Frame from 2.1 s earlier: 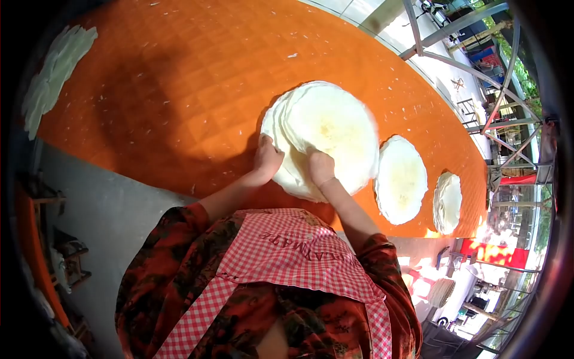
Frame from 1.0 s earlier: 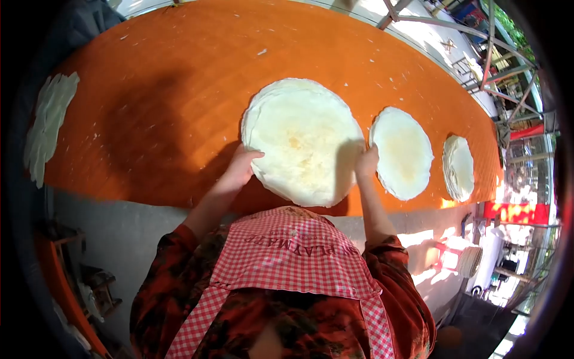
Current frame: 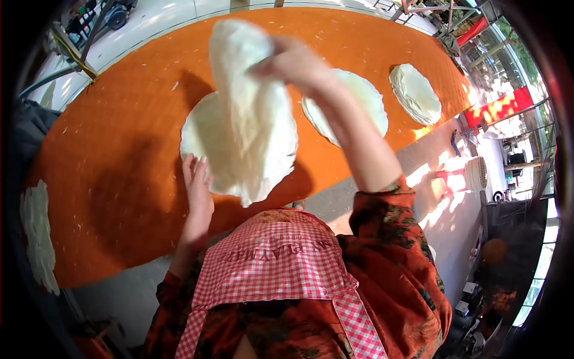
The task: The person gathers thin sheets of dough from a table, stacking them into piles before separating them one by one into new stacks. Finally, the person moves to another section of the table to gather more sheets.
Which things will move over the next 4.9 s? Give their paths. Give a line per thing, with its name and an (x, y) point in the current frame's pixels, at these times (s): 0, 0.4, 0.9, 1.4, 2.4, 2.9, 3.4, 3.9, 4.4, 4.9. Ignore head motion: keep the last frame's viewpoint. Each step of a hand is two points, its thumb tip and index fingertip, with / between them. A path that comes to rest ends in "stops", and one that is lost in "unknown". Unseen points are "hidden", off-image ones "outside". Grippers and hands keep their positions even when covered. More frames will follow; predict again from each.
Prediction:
bunch of round dough sheets: (253, 112) (264, 147) (263, 145) (263, 142) (361, 82) (366, 100) (356, 94) (318, 108) stops
stack of round dough sheets: (208, 144) (208, 144) (208, 144) (208, 144) (208, 144) (208, 144) (208, 144) (208, 144) (228, 141) (234, 140)
stack of round dough sheets: (354, 103) (354, 103) (348, 108) (345, 110) (387, 130) hidden hidden hidden hidden hidden
left hand: (199, 161)/(197, 155) (221, 163)/(219, 154) (211, 169)/(209, 163) (220, 168)/(221, 170) (274, 106)/(280, 92) (317, 104)/(312, 101) (327, 121)/(323, 108) (195, 179)/(198, 181) (199, 168)/(201, 164) (206, 168)/(206, 165)
right hand: (254, 70)/(252, 62) (311, 143)/(312, 136) (364, 134)/(366, 134) (384, 123)/(390, 118) (390, 93)/(389, 84) (384, 122)/(383, 119) (372, 123)/(376, 116) (232, 189)/(223, 168) (212, 177)/(213, 167) (235, 119)/(238, 117)

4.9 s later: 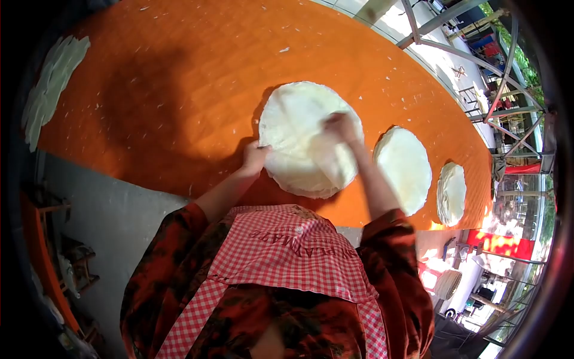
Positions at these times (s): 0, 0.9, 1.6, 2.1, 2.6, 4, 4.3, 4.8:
stack of round dough sheets: (310, 139) (312, 139) (314, 136) (308, 142) (316, 139) (279, 154) (280, 154) (287, 154)
left hand: (271, 145)/(272, 142) (273, 145)/(274, 139) (281, 155)/(285, 147) (262, 153)/(256, 145) (272, 141)/(270, 135) (205, 135)/(223, 138) (217, 134)/(229, 138) (229, 132)/(233, 133)
right hand: (326, 123)/(328, 123) (352, 111)/(348, 107) (278, 137)/(280, 127) (341, 127)/(329, 109) (282, 153)/(285, 137) (241, 179)/(240, 164) (227, 185)/(237, 166) (227, 130)/(240, 140)

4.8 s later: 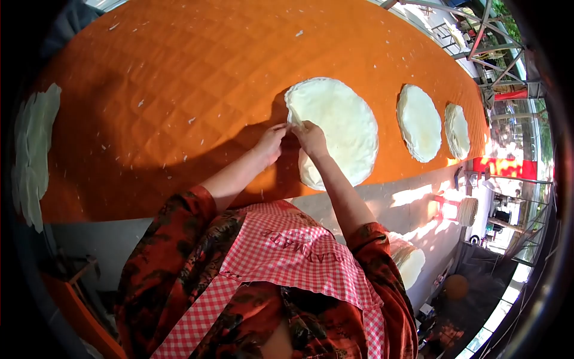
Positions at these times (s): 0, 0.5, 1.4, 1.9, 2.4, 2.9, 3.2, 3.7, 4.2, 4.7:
stack of round dough sheets: (333, 132) (334, 132) (337, 134) (340, 134) (391, 142) (439, 137) (335, 131) (339, 132) (321, 77) (314, 107)
left hand: (288, 126)/(292, 126) (291, 121)/(295, 123) (305, 121)/(300, 124) (296, 129)/(300, 119) (299, 136)/(304, 119) (281, 132)/(270, 116) (284, 131)/(276, 123) (307, 139)/(307, 130) (272, 93)/(279, 88) (278, 112)/(272, 110)
right hand: (292, 126)/(300, 132) (296, 127)/(303, 133) (307, 128)/(305, 132) (313, 124)/(318, 121) (419, 138)/(417, 139) (428, 111)/(426, 112) (315, 118)/(313, 118) (299, 109)/(305, 108) (387, 106)/(386, 99) (361, 110)/(358, 110)

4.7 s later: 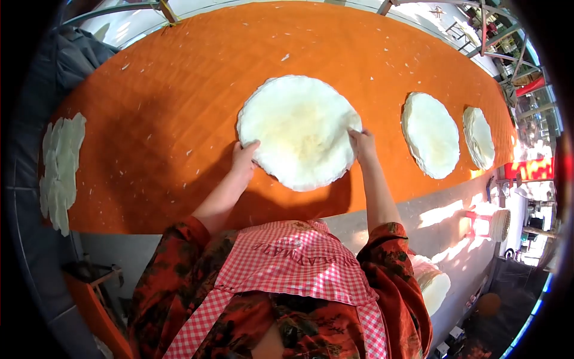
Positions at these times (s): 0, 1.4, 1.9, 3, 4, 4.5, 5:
stack of round dough sheets: (299, 132) (302, 142) (303, 140) (438, 115) (443, 141) (438, 138) (443, 138)
left hand: (258, 141)/(256, 139) (259, 153)/(264, 151) (268, 148)/(265, 139) (402, 98)/(400, 85) (434, 158)/(429, 156) (423, 144)/(416, 139) (421, 142)/(423, 126)
right hand: (352, 129)/(352, 128) (276, 167)/(281, 155) (285, 205)/(291, 200) (462, 122)/(460, 120) (458, 155)/(458, 153) (454, 156)/(457, 151) (459, 144)/(464, 145)

